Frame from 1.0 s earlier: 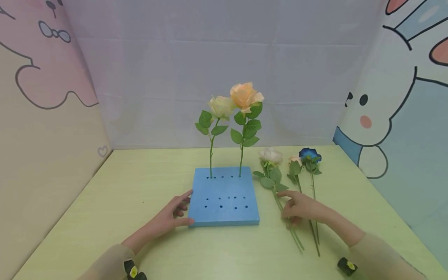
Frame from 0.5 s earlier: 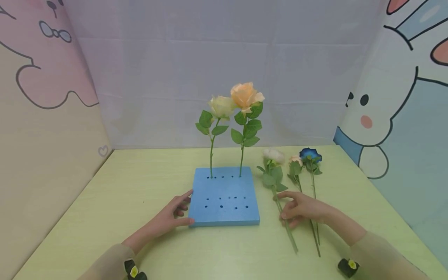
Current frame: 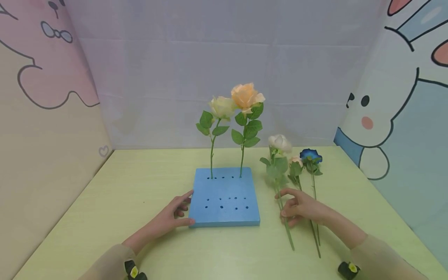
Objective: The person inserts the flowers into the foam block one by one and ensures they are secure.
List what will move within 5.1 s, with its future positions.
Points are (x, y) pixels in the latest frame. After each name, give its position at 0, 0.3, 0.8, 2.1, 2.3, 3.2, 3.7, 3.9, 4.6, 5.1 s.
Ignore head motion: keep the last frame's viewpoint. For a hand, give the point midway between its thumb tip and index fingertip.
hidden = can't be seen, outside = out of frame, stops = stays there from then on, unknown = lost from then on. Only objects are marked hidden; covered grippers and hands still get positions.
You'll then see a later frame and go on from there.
large pale pink rose: (277, 180) (281, 175) (286, 159) (256, 140) (245, 138) (211, 137) (205, 138) (204, 139) (204, 140) (203, 143)
right hand: (278, 206) (280, 202) (282, 194) (251, 180) (242, 178) (209, 175) (203, 173) (202, 174) (202, 176) (202, 180)

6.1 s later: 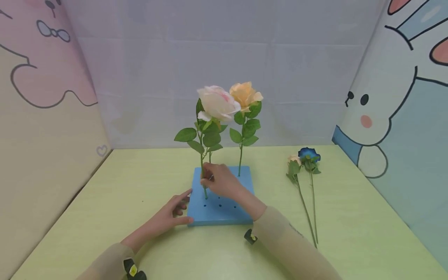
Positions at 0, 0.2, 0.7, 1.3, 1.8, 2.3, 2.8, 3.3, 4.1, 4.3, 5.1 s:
right hand: (201, 182) (201, 182) (200, 182) (198, 184) (199, 176) (204, 171) (212, 169) (228, 169) (264, 168) (275, 168) (312, 173)

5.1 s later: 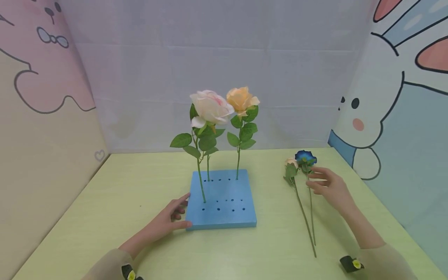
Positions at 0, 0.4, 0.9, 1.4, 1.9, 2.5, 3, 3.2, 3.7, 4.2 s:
blue rose: (310, 188) (310, 188) (310, 188) (308, 186) (308, 185) (307, 178) (303, 160) (298, 151) (280, 139) (259, 141)
right hand: (308, 174) (311, 186) (309, 191) (305, 193) (305, 193) (307, 192) (304, 179) (300, 173) (281, 166) (255, 167)

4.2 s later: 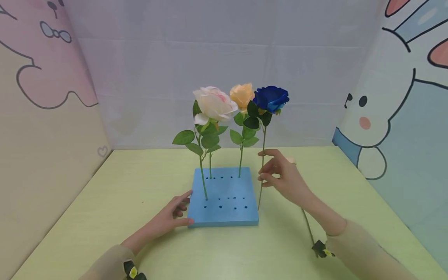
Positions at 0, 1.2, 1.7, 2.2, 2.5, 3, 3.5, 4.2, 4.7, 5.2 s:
blue rose: (264, 144) (239, 136) (234, 140) (234, 141) (233, 142) (233, 146) (233, 148) stops
right hand: (258, 165) (233, 159) (229, 163) (228, 165) (228, 166) (228, 170) (228, 173) (229, 176) stops

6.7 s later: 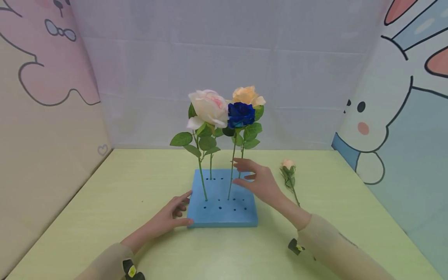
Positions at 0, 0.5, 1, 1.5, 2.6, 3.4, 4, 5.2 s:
small peach rosebud: (297, 199) (297, 199) (297, 199) (297, 199) (297, 199) (292, 198) (292, 198) (280, 169)
right hand: (232, 170) (245, 166) (261, 167) (273, 173) (294, 201) (294, 203) (294, 204) (278, 192)

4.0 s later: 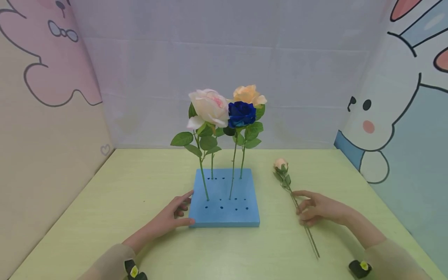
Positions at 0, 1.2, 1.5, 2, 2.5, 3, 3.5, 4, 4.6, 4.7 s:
small peach rosebud: (294, 198) (279, 170) (272, 161) (265, 147) (255, 144) (254, 142) (255, 143) (256, 147) (258, 152) (259, 153)
right hand: (296, 204) (280, 192) (271, 188) (259, 176) (249, 172) (248, 171) (246, 173) (246, 176) (245, 183) (246, 183)

